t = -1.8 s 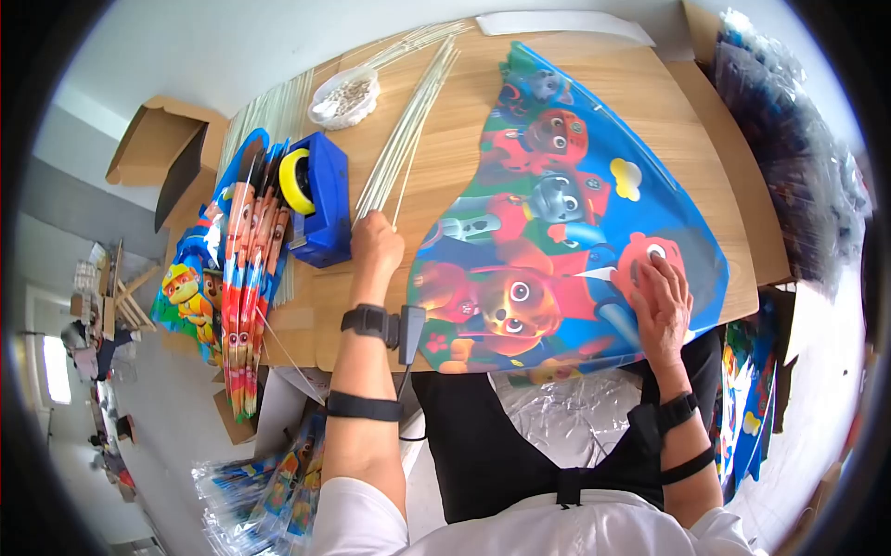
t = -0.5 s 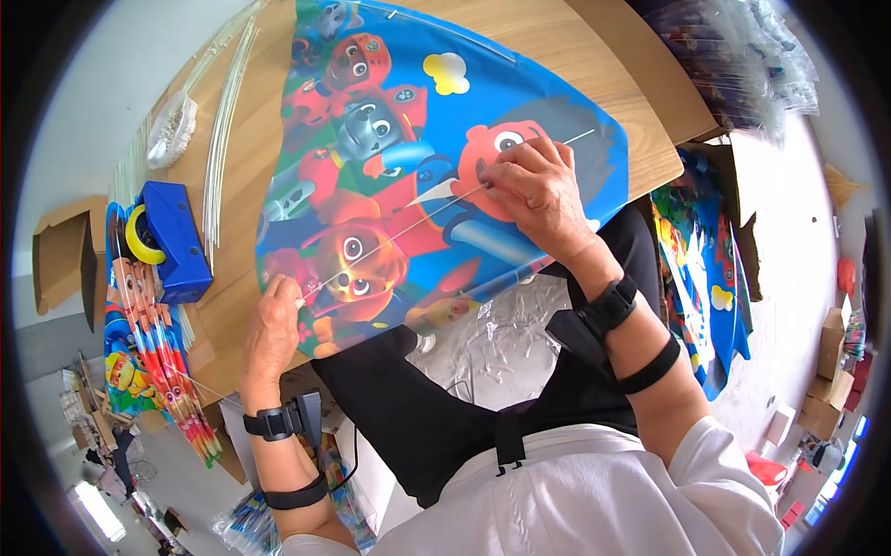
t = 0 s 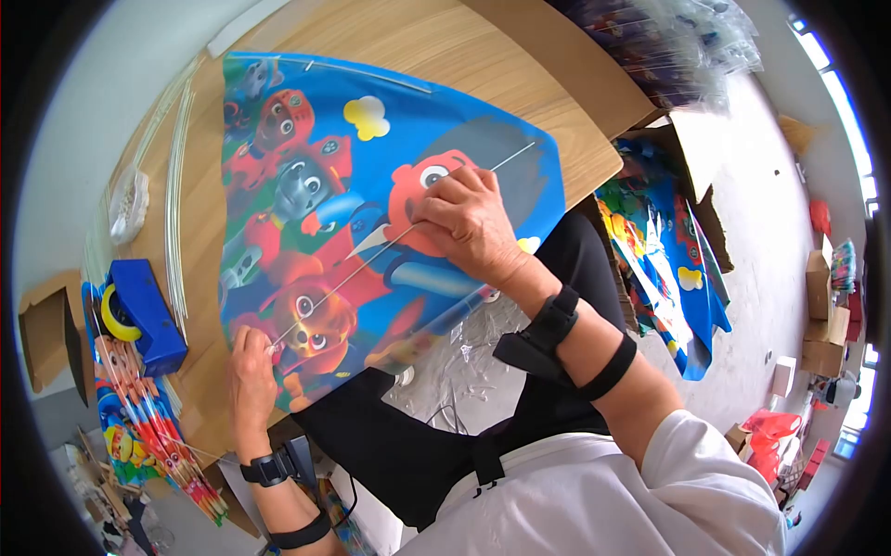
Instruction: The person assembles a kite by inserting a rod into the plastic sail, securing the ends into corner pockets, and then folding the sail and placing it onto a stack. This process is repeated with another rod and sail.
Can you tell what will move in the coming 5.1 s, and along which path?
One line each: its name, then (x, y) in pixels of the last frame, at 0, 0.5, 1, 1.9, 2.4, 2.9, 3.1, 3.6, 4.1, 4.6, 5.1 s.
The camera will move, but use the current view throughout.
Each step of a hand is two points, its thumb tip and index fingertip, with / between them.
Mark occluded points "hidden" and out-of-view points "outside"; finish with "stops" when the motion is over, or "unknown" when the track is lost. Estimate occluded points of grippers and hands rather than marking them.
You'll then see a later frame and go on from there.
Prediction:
thin white kite rod: (394, 240) (411, 228) (409, 227) (382, 246) (409, 227) (422, 223) (421, 223) (430, 216) (421, 217) (381, 242) (379, 245)
left hand: (267, 348)/(263, 347) (275, 336)/(271, 334) (279, 333)/(274, 329) (271, 334)/(273, 326) (342, 327)/(320, 293) (390, 307)/(365, 266) (365, 283)/(356, 266) (367, 261)/(362, 258) (361, 260)/(357, 256) (400, 290)/(353, 256) (403, 291)/(355, 259)

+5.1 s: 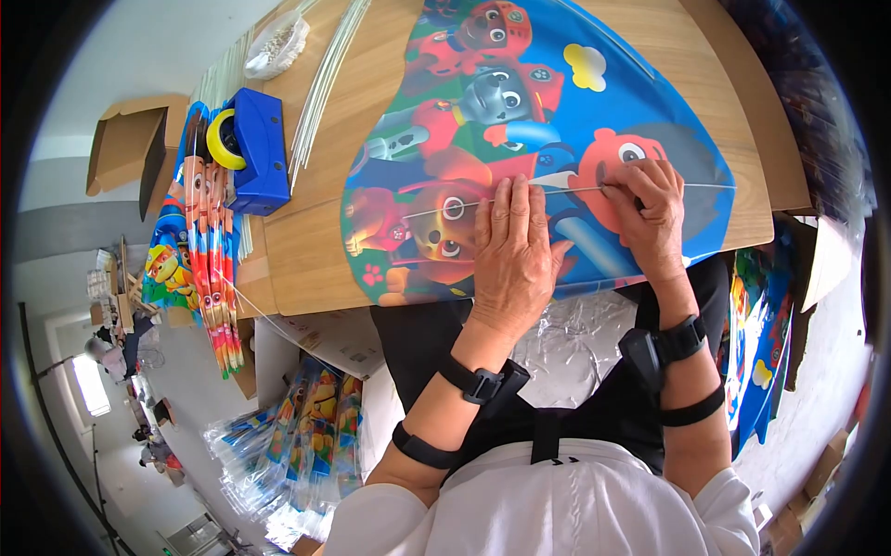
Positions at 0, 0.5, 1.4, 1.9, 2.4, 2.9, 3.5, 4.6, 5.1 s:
thin white kite rod: (271, 322) (271, 322) (271, 322) (271, 322) (274, 317) (277, 311) (305, 300) (326, 354) (334, 359)
long strip of clear tape: hidden hidden hidden hidden hidden hidden hidden (216, 253) (338, 430)
left hand: (561, 243)/(536, 189) (559, 245)/(537, 188) (559, 244)/(544, 190) (558, 244)/(540, 188) (321, 302)/(301, 292) (288, 348)/(273, 353) (316, 378)/(314, 374) (225, 266)/(231, 273) (362, 489)/(362, 492)
right hand: (615, 188)/(616, 183) (624, 188)/(622, 182) (626, 190)/(626, 181) (632, 184)/(631, 175) (632, 197)/(636, 190) (361, 386)/(362, 382) (305, 356)/(309, 352) (285, 333)/(292, 335) (287, 328)/(291, 331)

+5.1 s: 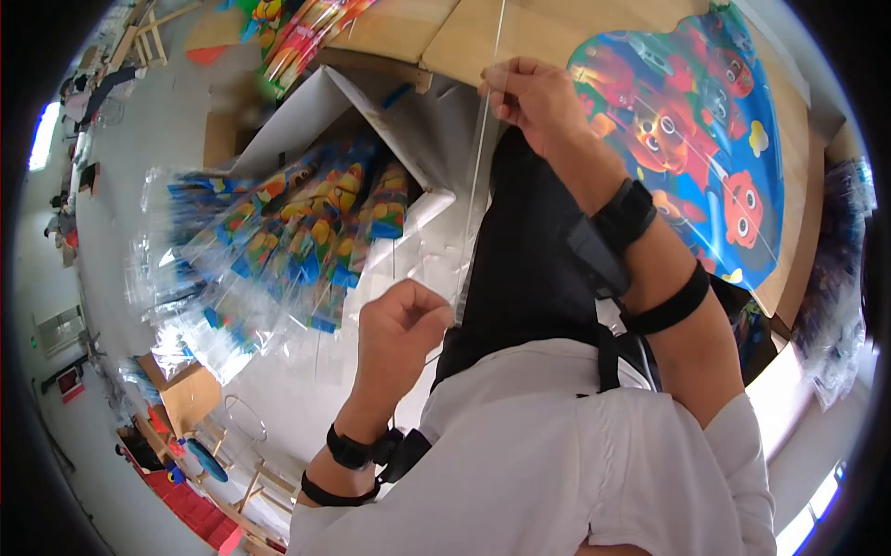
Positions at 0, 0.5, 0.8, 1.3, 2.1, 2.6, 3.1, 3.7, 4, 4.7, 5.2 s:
thin white kite rod: (482, 139) (584, 40) stops
long strip of clear tape: (476, 208) (461, 134) (471, 85) (448, 93) (665, 221) (737, 255) (748, 205) (740, 200) (740, 199) (719, 184) (718, 184)
left hand: (443, 309)/(439, 314) (406, 303)/(403, 298) (404, 301)/(402, 296) (373, 305)/(368, 303) (423, 289)/(422, 288) (608, 146)/(611, 147) (644, 83)/(648, 84) (635, 88)/(638, 88) (640, 90)/(642, 90) (625, 94)/(625, 94) (628, 92)/(629, 91)
right hand: (486, 68)/(489, 75) (492, 8)/(493, 15) outside outside (774, 185)/(774, 191) (788, 296)/(787, 301) (780, 270)/(780, 275) (779, 266)/(777, 271) stops

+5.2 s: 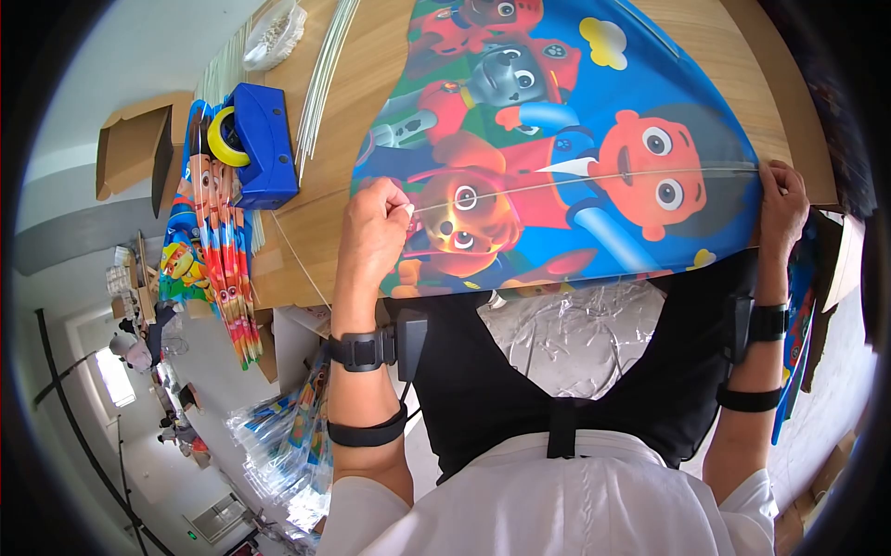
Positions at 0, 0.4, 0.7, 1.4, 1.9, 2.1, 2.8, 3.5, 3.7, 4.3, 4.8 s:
blue cartoon-printed plastic kite sail: (554, 160) (554, 160) (554, 160) (554, 160) (554, 160) (554, 160) (596, 154) (603, 164) (612, 161) (609, 155) (607, 148)
thin white kite rod: (592, 177) (592, 177) (592, 177) (592, 177) (592, 177) (592, 177) (671, 155) (655, 165) stops
long strip of clear tape: (592, 175) (595, 175) (593, 174) (605, 175) (637, 178) (648, 183) (751, 180) (740, 190) (739, 189) (735, 186) (745, 191)
left hand: (406, 207)/(404, 207) (410, 205)/(406, 207) (407, 205)/(397, 208) (465, 233)/(410, 199) (727, 224)/(734, 163) (759, 196)/(770, 147) (769, 169)/(774, 156) (740, 144)/(764, 130) (763, 160)/(784, 154) (767, 157)/(768, 152) (775, 178)/(772, 170)
right hand: (766, 165)/(768, 173) (765, 166)/(769, 172) (764, 165)/(769, 171) (765, 166)/(768, 173) (769, 172)/(772, 179) (773, 173)/(774, 173) (787, 190)/(790, 191) (778, 191)/(783, 190) (778, 195)/(785, 191) (779, 192)/(788, 195) (789, 198)/(797, 196)

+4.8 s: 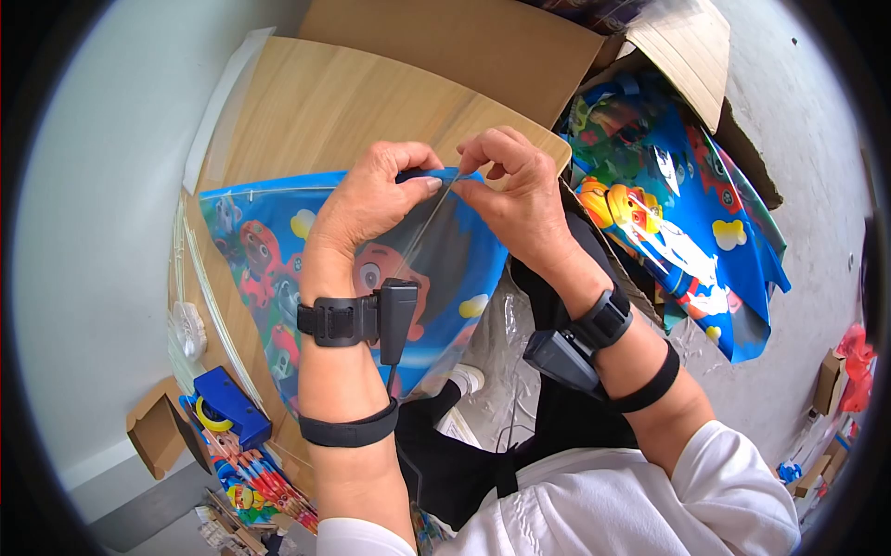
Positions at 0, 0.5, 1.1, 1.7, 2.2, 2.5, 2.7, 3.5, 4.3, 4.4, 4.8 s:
blue cartoon-printed plastic kite sail: (379, 275) (385, 271) (394, 314) (386, 278) (381, 272) (386, 270) (386, 270) (388, 269) (372, 327) (374, 321) (369, 348)
thin white kite rod: (406, 257) (408, 257) (434, 212) (402, 257) (403, 255) (402, 256) (402, 255) hidden hidden hidden hidden
long strip of clear tape: (406, 257) (409, 256) (433, 211) (401, 256) (401, 255) (400, 256) (400, 255) hidden hidden hidden hidden
left hand: (438, 190)/(437, 183) (439, 186)/(447, 165) (443, 171)/(425, 179) (428, 155)/(436, 137) (443, 179)/(445, 149) (439, 176)/(438, 140) (439, 175)/(435, 140) (422, 168)/(416, 141) (309, 410)/(301, 379) (296, 401)/(292, 379) (284, 302)/(290, 297)
right hand: (471, 181)/(473, 168) (467, 186)/(473, 180) (463, 186)/(470, 182) (448, 184)/(459, 178) (447, 185)/(471, 150) (453, 188)/(462, 165) (454, 186)/(457, 173) (432, 265)/(456, 281) (442, 240)/(447, 190) (441, 285)/(416, 234) (433, 262)/(437, 262)

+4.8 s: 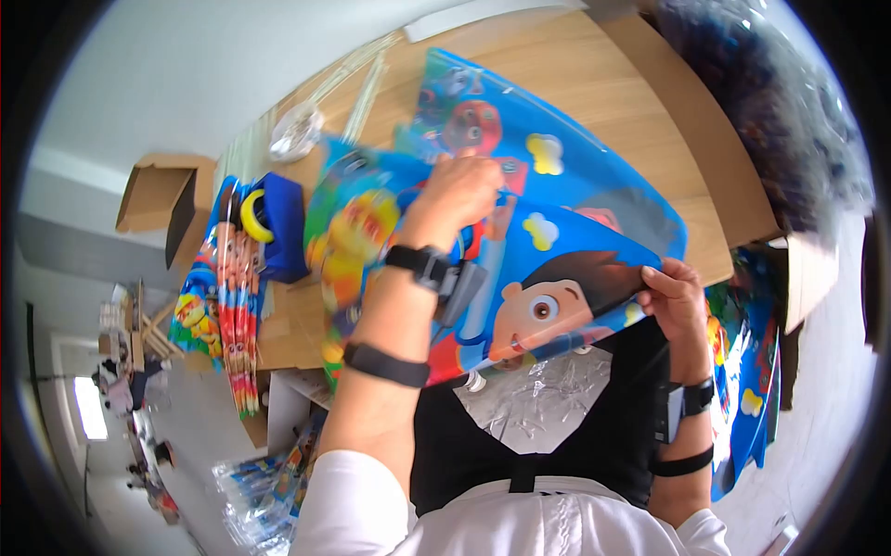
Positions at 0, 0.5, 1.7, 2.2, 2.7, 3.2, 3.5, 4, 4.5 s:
blue cartoon-printed plastic kite sail: (487, 285) (444, 281) (456, 280) (497, 265) (517, 262) (514, 245) (519, 238) (527, 243) (525, 242)
left hand: (487, 189)/(489, 190) (250, 244)/(249, 241) (300, 283)/(301, 288) (642, 231)/(639, 234) (644, 237)/(642, 236) (650, 243)/(644, 231) (643, 251)/(635, 246) (639, 253)/(632, 247) (643, 264)/(639, 250)
right hand: (646, 266)/(646, 268) (635, 245)/(636, 251) (634, 247)/(636, 251) (642, 253)/(636, 247) (646, 256)/(639, 254) (646, 253)/(640, 257) (647, 253)/(641, 259) (660, 256)/(666, 243) (649, 254)/(649, 259)

